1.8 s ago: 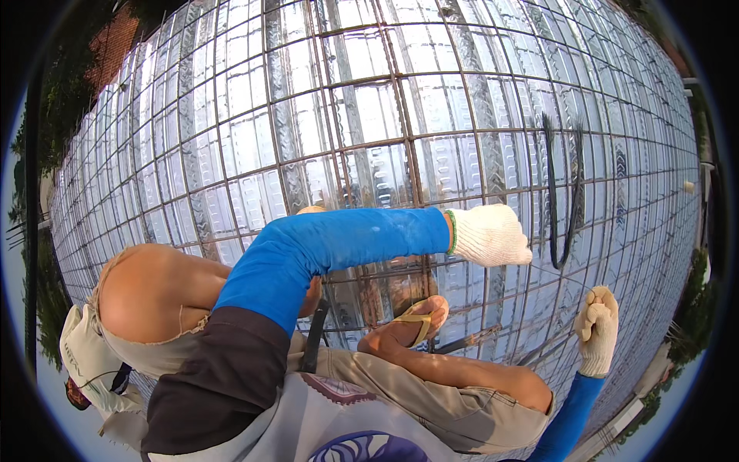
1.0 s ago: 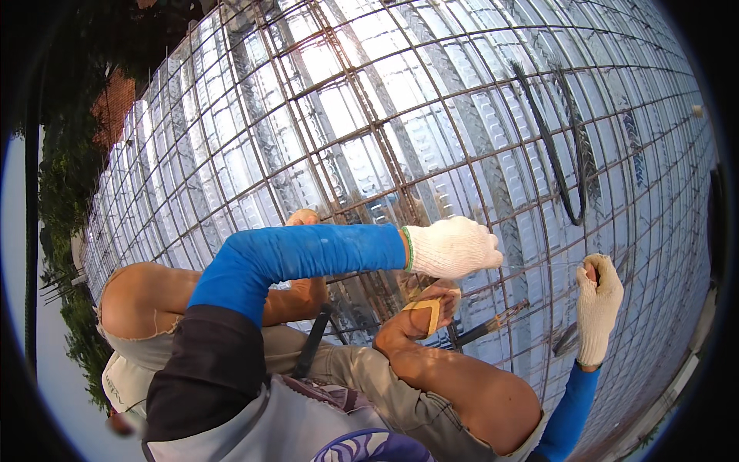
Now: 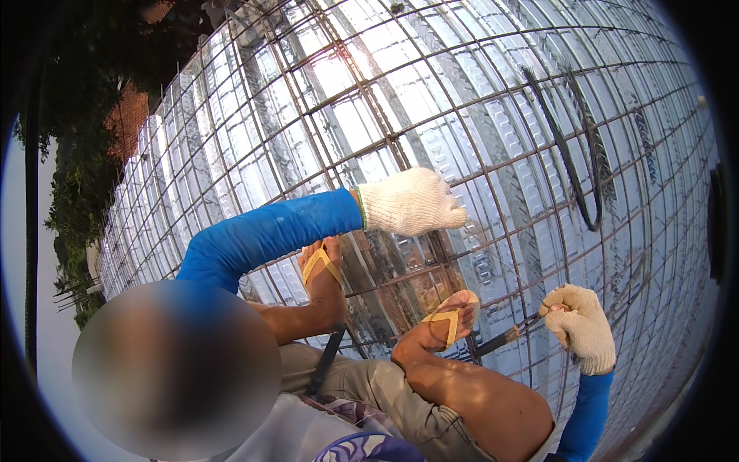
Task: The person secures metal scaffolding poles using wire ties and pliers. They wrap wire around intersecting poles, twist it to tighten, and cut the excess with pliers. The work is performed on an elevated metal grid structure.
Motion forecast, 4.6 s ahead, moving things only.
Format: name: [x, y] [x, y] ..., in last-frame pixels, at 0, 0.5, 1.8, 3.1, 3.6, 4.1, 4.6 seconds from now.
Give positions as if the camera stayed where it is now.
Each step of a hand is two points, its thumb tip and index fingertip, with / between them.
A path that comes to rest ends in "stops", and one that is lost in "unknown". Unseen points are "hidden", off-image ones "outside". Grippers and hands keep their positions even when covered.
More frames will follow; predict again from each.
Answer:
thin metal tie wire: [508, 266] hidden [482, 273] [461, 215] [449, 224] [435, 233] [438, 219]
left hand: [435, 222]/[448, 214] [421, 219]/[435, 204] [448, 275]/[447, 267] [418, 245]/[425, 234] [409, 264]/[414, 251] [389, 230]/[395, 222] [398, 239]/[399, 231]
right hand: [551, 324]/[545, 316] [571, 322]/[563, 318] [512, 285]/[508, 272] [484, 199]/[487, 203] [473, 202]/[480, 208] [475, 242]/[468, 243] [479, 215]/[469, 205]

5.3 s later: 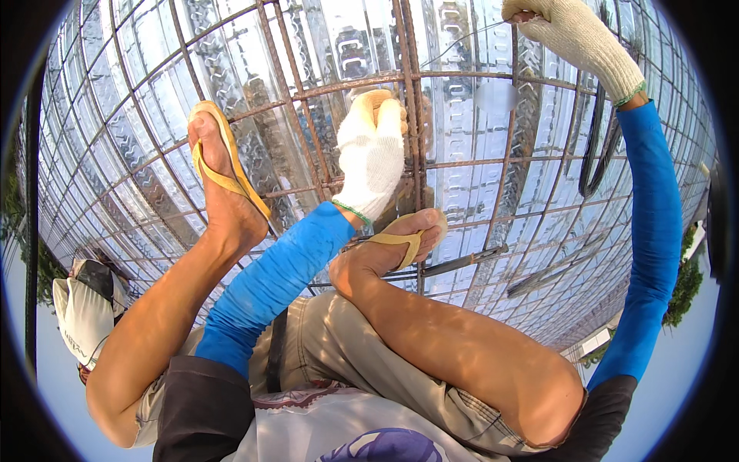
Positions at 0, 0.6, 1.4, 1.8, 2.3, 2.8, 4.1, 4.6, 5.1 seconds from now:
thin metal tie wire: [448, 49] [424, 65] [417, 73] [418, 84] [417, 79] [419, 77] [420, 73] [418, 75] [413, 73]
left hand: [387, 104]/[390, 101] [398, 115]/[383, 94] [396, 105]/[392, 114] [397, 104]/[401, 116] [393, 95]/[400, 96] [410, 99]/[404, 83] [402, 79]/[403, 70] [416, 56]/[406, 52] [408, 76]/[409, 62]
right hand: [508, 30]/[499, 22] [450, 45]/[451, 43] [438, 65]/[449, 68] [437, 78]/[448, 84] [431, 85]/[436, 91] [432, 77]/[437, 82] [468, 59]/[442, 59] [354, 139]/[367, 127] [344, 141]/[362, 117]

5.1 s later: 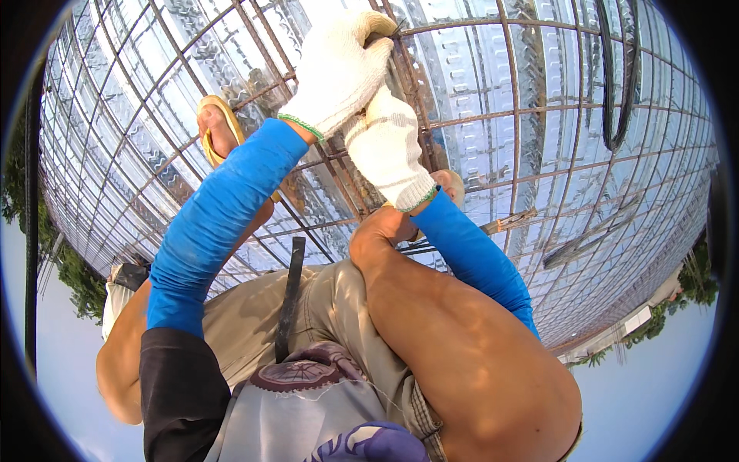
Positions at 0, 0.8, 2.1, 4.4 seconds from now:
thin metal tie wire: [395, 36] [394, 36] [389, 36] [358, 36]
left hand: [390, 40]/[390, 27] [381, 48]/[375, 44] [392, 25]/[388, 30] [272, 78]/[263, 60]
right hand: [341, 113]/[355, 87] [410, 43]/[396, 28] [394, 53]/[394, 38] [375, 39]/[381, 35]

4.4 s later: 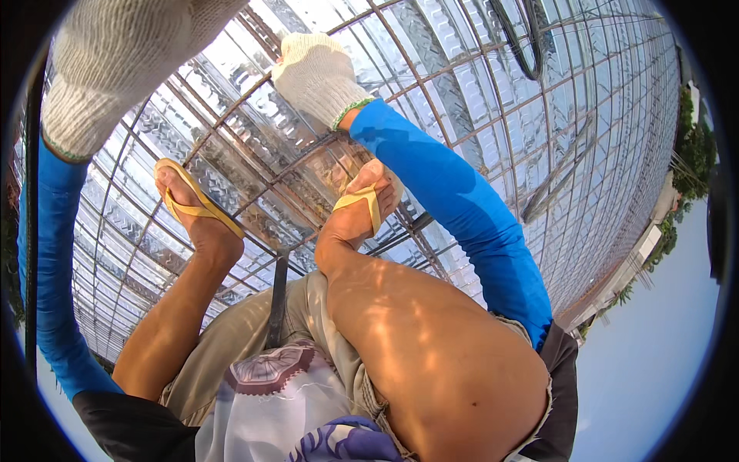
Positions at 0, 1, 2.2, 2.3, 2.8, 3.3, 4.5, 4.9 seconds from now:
thin metal tie wire: [273, 67] [324, 61] stops
long-handled pliers: [418, 224] [467, 200] [275, 49] [268, 49] [275, 48] [307, 67] [278, 56] [290, 56]
left hand: [204, 121]/[198, 110] [426, 114]/[426, 117] [386, 47]/[403, 31] [374, 47]/[399, 33] [389, 49]/[399, 38] [408, 63]/[424, 60] [368, 49]/[391, 42] [373, 75]/[386, 70]
right hand: [282, 64]/[287, 59] [444, 204]/[462, 204] [391, 65]/[366, 39] [385, 65]/[358, 38] [396, 71]/[360, 38] [417, 108]/[381, 65] [395, 78]/[374, 36] [393, 75]/[403, 52]

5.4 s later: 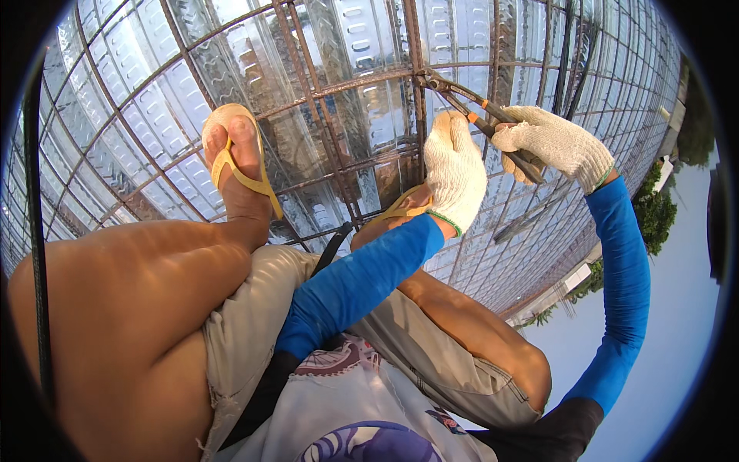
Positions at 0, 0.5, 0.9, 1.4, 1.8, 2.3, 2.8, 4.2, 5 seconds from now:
long-handled pliers: [483, 118] [485, 118] [480, 110] [495, 109] [494, 117] [494, 119] [483, 124] [481, 112] [479, 116]
left hand: [458, 114]/[469, 124] [486, 92]/[503, 114] [482, 89]/[499, 111] [460, 63]/[490, 79] [467, 68]/[480, 86] [478, 73]/[488, 89] [470, 79]/[477, 93] [470, 75]/[474, 92] [476, 78]/[482, 93]
right hand: [495, 131]/[497, 143] [496, 163]/[496, 157] [510, 157]/[521, 126] [521, 147]/[526, 153] [521, 166]/[536, 117] [586, 172]/[581, 168] [550, 246]/[541, 232] [508, 174]/[525, 121] [500, 151]/[494, 120]

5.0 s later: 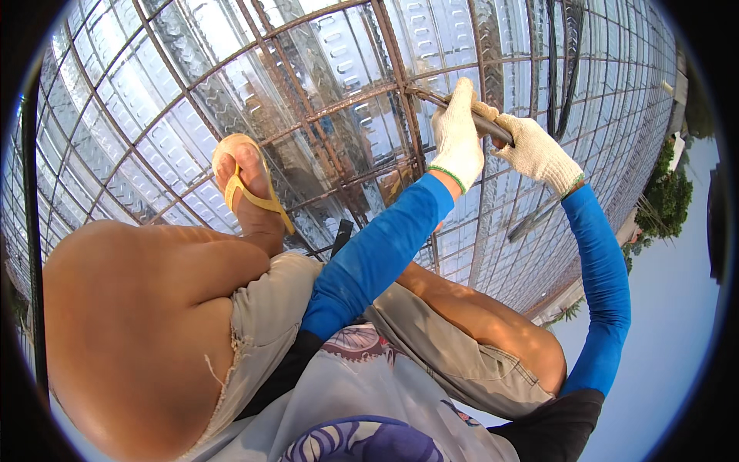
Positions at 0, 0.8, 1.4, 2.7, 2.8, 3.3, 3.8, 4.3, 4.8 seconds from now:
long-handled pliers: [471, 115] [477, 113] [473, 109] [469, 133] [472, 136] [519, 149] [497, 109] [496, 151] [495, 153]
left hand: [461, 78]/[471, 93] [442, 62]/[463, 78] [441, 68]/[472, 82] [450, 84]/[474, 95] [453, 87]/[479, 97] [496, 93]/[527, 113] [440, 31]/[497, 58] [495, 87]/[504, 120] [497, 88]/[500, 121]
right hand: [496, 148]/[487, 117] [505, 161]/[512, 157] [508, 156]/[513, 153] [495, 180]/[497, 168] [502, 190]/[497, 182] [521, 269]/[514, 242] [563, 242]/[552, 226] [508, 276]/[504, 262] [479, 281]/[480, 274]

